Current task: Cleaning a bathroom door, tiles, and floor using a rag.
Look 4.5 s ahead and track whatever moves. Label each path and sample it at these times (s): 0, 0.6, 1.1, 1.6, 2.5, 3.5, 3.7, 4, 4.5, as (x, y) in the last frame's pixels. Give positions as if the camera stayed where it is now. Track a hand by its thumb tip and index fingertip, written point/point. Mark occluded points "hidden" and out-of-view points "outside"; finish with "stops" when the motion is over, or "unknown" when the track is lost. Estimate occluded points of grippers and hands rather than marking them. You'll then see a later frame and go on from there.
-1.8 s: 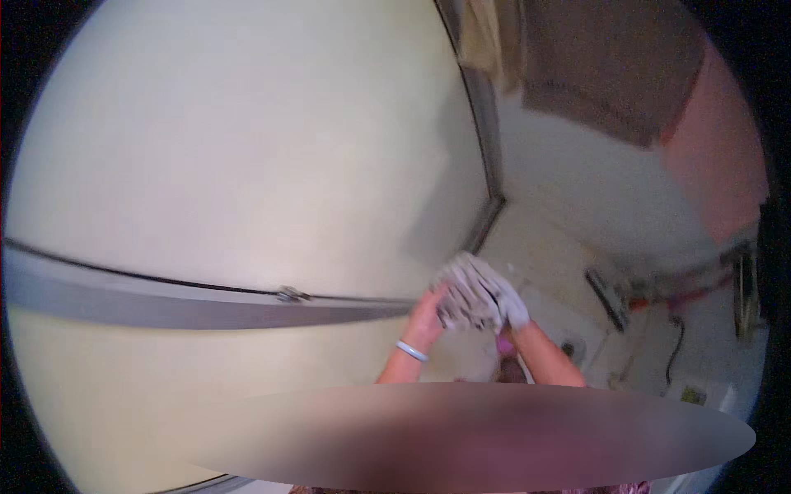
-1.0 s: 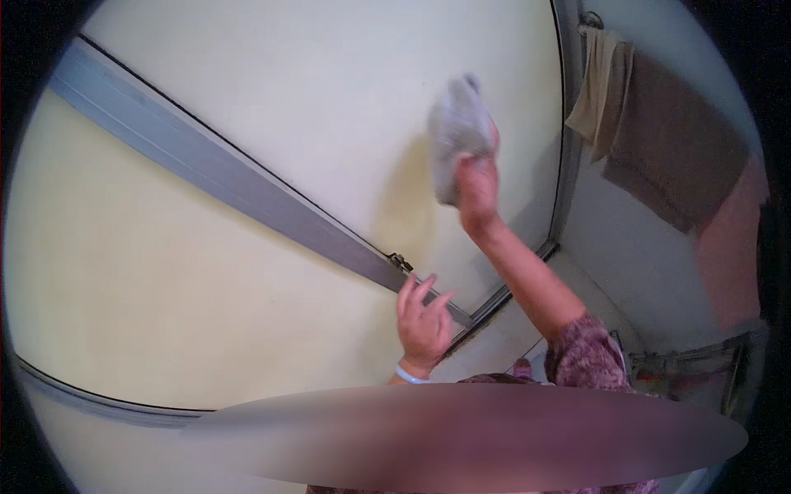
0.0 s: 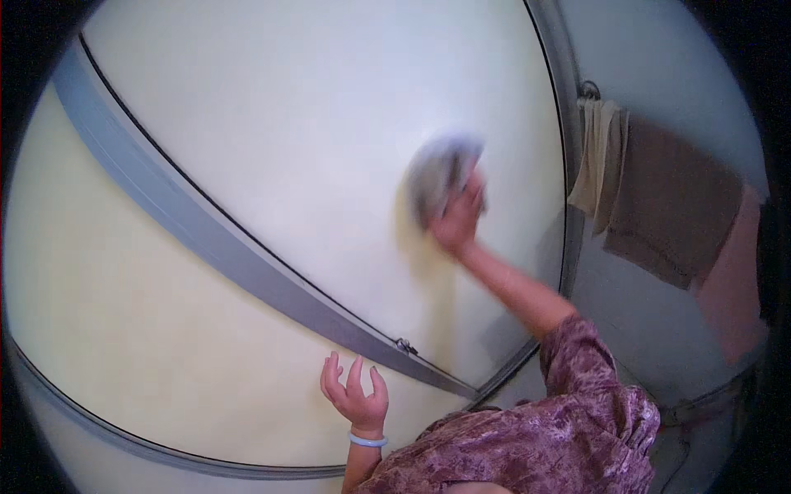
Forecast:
grey rag: (441, 173) hidden (235, 174) (379, 322) outside hidden hidden outside hidden
left hand: (368, 370)/(359, 357) (347, 367)/(309, 340) (347, 360)/(326, 342) (345, 365)/(323, 347) (349, 345)/(291, 335) (471, 347)/(420, 359) (471, 350)/(422, 359) (446, 359)/(394, 371) (511, 317)/(471, 318)

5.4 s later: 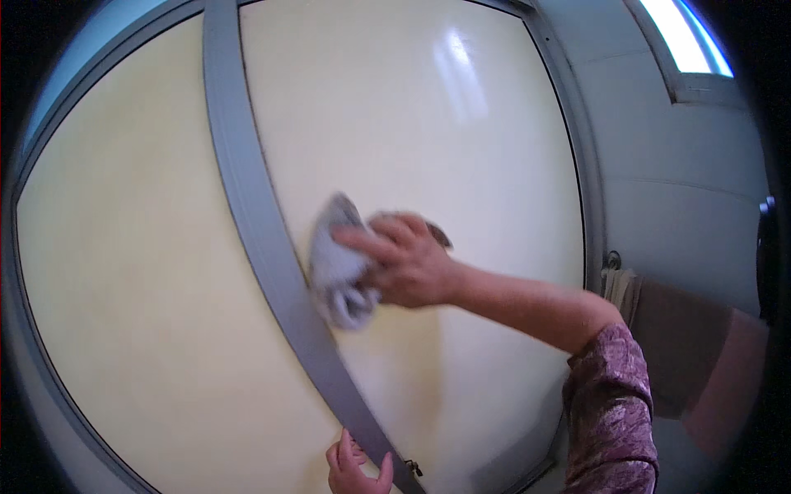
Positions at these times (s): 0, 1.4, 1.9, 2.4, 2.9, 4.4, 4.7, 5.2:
grey rag: (342, 266) outside (569, 38) (615, 175) (618, 297) (591, 409) (570, 404) (549, 366)
left hand: (388, 455)/(346, 429) (510, 459)/(518, 467) (486, 467)/(470, 474) (433, 463)/(408, 467) (482, 445)/(459, 445) (477, 446)/(455, 446) (486, 441)/(468, 437) (491, 446)/(467, 438)
right hand: (378, 291)/(365, 282) (475, 3)/outside (564, 33)/(560, 25) (569, 98)/(580, 82) (604, 306)/(613, 295) (584, 404)/(585, 416) (553, 402)/(566, 412) (540, 384)/(567, 362)

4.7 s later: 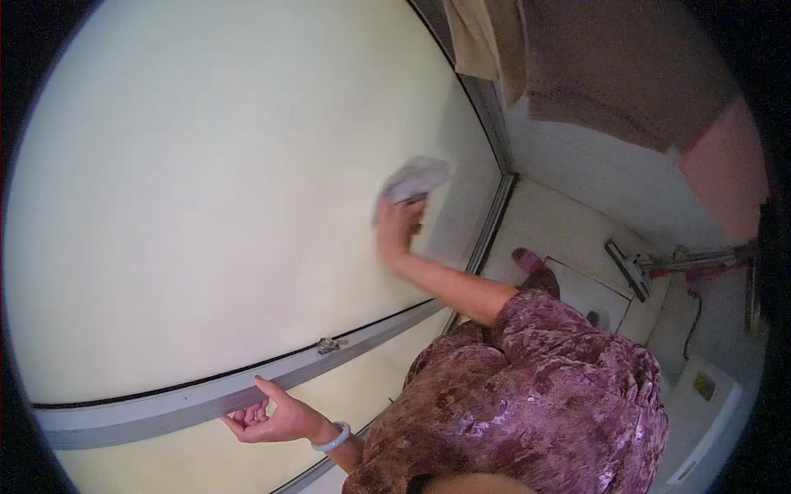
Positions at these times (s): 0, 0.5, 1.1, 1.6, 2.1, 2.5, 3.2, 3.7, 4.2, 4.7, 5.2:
grey rag: (414, 182) (245, 279) (461, 154) (278, 338) (391, 63) (452, 210) (341, 241) (453, 244) (305, 304) (296, 275) (152, 7)
left hand: (256, 380)/(223, 412) (260, 384)/(223, 413) (261, 381)/(221, 410) (258, 380)/(220, 410) (261, 384)/(222, 415) (258, 383)/(220, 416) (257, 380)/(218, 412) (259, 388)/(218, 419) (259, 388)/(218, 418) (255, 380)/(217, 409) (267, 407)/(235, 438)
right hand: (381, 197)/(417, 192) (265, 288)/(259, 262) (434, 143)/(464, 156) (299, 330)/(280, 321) (372, 83)/(391, 50) (439, 202)/(453, 209) (343, 196)/(322, 202) (430, 222)/(417, 223) (327, 320)/(320, 312) (321, 294)/(314, 291) (142, 89)/(146, 23)

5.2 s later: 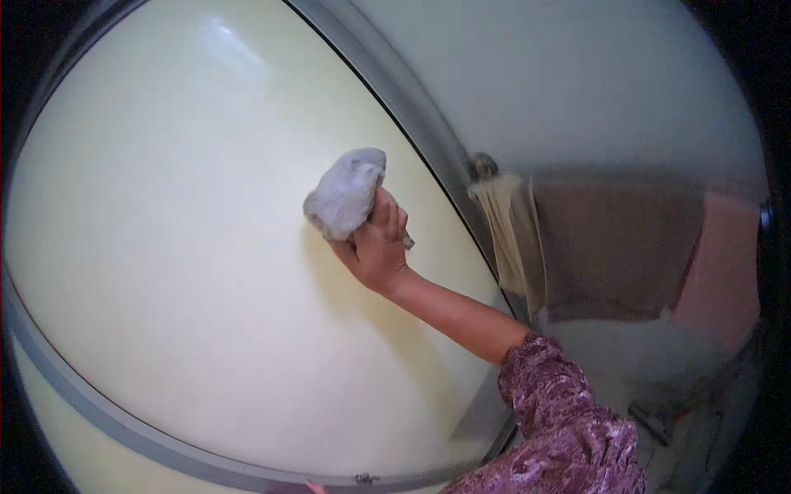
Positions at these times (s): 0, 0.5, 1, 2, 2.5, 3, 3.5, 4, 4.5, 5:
grey rag: (346, 195) (327, 138) (317, 165) (440, 177) (464, 181) (527, 304) (579, 356) (644, 413) (648, 488) outside
frosted sliding door with metal frame: (80, 451) (80, 451) (80, 451) (80, 451) (80, 451) (447, 432) (368, 451) (397, 416) (419, 401) (418, 356)
left hand: (305, 482)/outside outside outside (397, 386)/(381, 388) (417, 360)/(383, 355) (441, 370)/(399, 370) (460, 363)/(421, 354) (483, 325)/(449, 305) (455, 282)/(419, 263) (435, 248)/(407, 233)
right hand: (330, 238)/(341, 202) (325, 171)/(333, 144) (320, 211)/(318, 189) (407, 181)/(404, 171) (450, 194)/(456, 181) (510, 306)/(514, 309) (587, 339)/(575, 343) (665, 404)/(650, 398) (668, 479)/(660, 470) outside

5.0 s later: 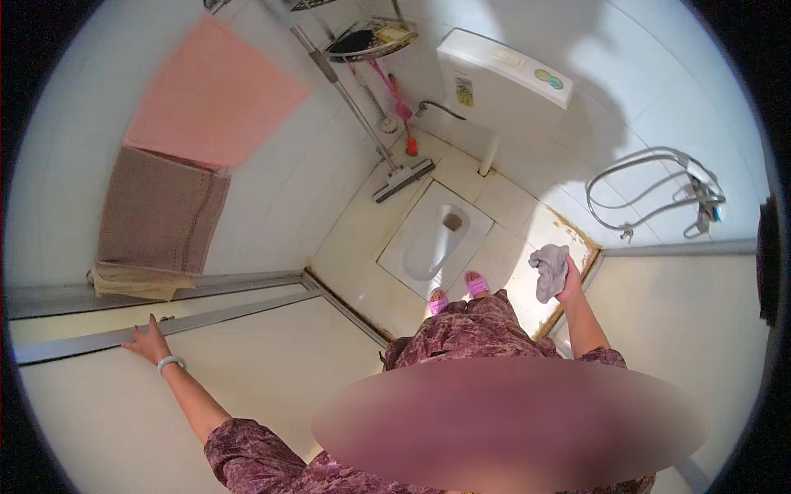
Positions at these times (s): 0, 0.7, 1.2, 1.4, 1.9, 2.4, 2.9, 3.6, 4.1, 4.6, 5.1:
grey rag: (549, 270) (558, 308) (571, 290) (591, 291) (593, 271) (589, 268) (581, 236) (586, 234) (588, 241) (592, 248) (593, 247)
frosted sliding door with metal frame: (229, 389) (245, 382) (331, 324) stops
chrome tap lever: (627, 233) (627, 233) (627, 233) (627, 233) (627, 233) (627, 233) (627, 233) (657, 244) (644, 245) (641, 237) (641, 237)
left hand: (150, 314)/(131, 326) (125, 318)/(118, 319) (190, 274)/(186, 273) (298, 247)/(298, 249) (553, 240)/(550, 230) (586, 253)/(583, 258) (582, 223)/(583, 231) (587, 230)/(589, 226) (592, 231)/(593, 229) (594, 236)/(593, 240) (595, 232)/(600, 238)
right hand: (567, 252)/(550, 249) (576, 299)/(563, 291) (591, 284)/(580, 276) (610, 292)/(598, 281) (607, 274)/(597, 263) (605, 271)/(595, 261) (587, 266)/(578, 266) (623, 229)/(624, 229) (633, 231)/(632, 233) (605, 246)/(599, 241) (601, 237)/(600, 240)

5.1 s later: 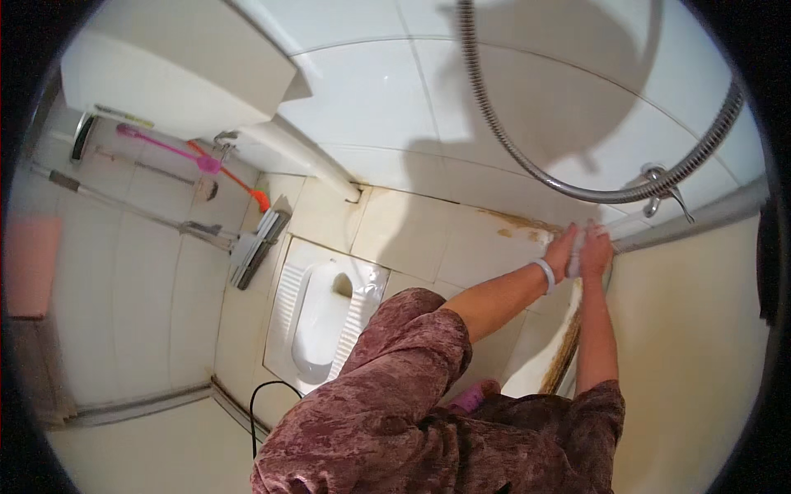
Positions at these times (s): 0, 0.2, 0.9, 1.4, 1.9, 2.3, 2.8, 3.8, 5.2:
grey rag: (578, 249) (585, 246) (587, 246) (579, 242) (586, 250) (558, 246) (557, 249) (584, 233) (560, 241)
left hand: (572, 221)/(586, 228) (578, 217)/(578, 219) (577, 211)/(588, 225) (576, 207)/(582, 212) (588, 215)/(599, 224) (554, 217)/(560, 229) (567, 220)/(581, 230) (572, 235)/(568, 224) (576, 191)/(577, 206)
right hand: (587, 226)/(588, 231) (598, 228)/(584, 225) (608, 231)/(608, 229) (600, 231)/(587, 221) (606, 231)/(606, 235) (578, 228)/(575, 225) (570, 224)/(572, 231) (599, 220)/(599, 219) (585, 245)/(594, 237)

